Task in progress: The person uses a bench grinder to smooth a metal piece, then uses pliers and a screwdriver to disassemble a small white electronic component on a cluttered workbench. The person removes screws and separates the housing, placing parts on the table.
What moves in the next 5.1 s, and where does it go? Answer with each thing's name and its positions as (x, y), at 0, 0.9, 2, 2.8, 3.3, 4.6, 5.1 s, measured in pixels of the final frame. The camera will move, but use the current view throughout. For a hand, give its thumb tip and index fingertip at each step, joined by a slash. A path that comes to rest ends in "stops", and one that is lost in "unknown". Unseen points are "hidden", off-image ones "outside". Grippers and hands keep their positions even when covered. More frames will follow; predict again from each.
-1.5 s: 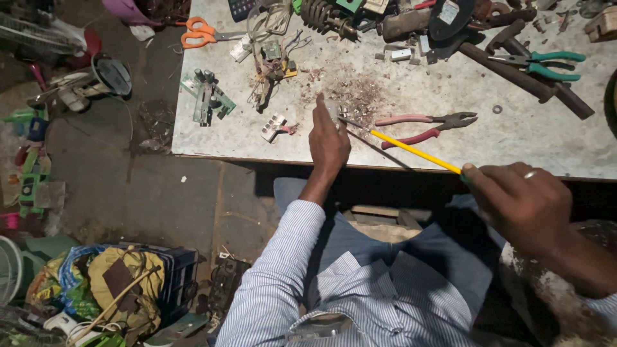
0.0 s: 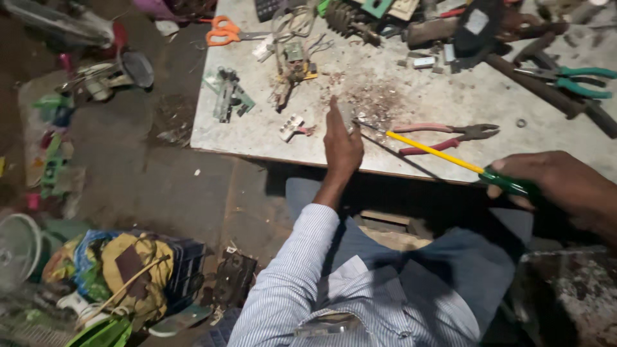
yellow screwdriver with green handle: (450, 159) (455, 151) (456, 149) (465, 145) (459, 144) (460, 139) (458, 136)
right hand: (494, 168)/(495, 188) (503, 164)/(504, 151) (504, 157)/(506, 178) (510, 162)/(523, 160) (517, 180)/(512, 143) (501, 151)/(518, 156) (515, 163)/(508, 129)

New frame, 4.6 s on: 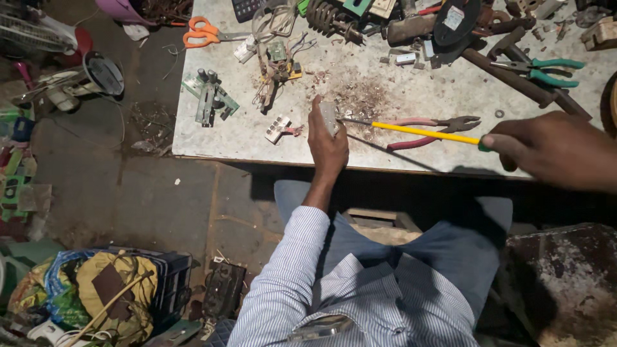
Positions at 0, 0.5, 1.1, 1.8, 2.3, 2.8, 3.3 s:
right hand: (482, 146)/(497, 150) (496, 156)/(488, 124) (487, 154)/(495, 130) (477, 157)/(496, 165) (485, 157)/(489, 132) (504, 161)/(485, 126) (472, 146)/(491, 159)

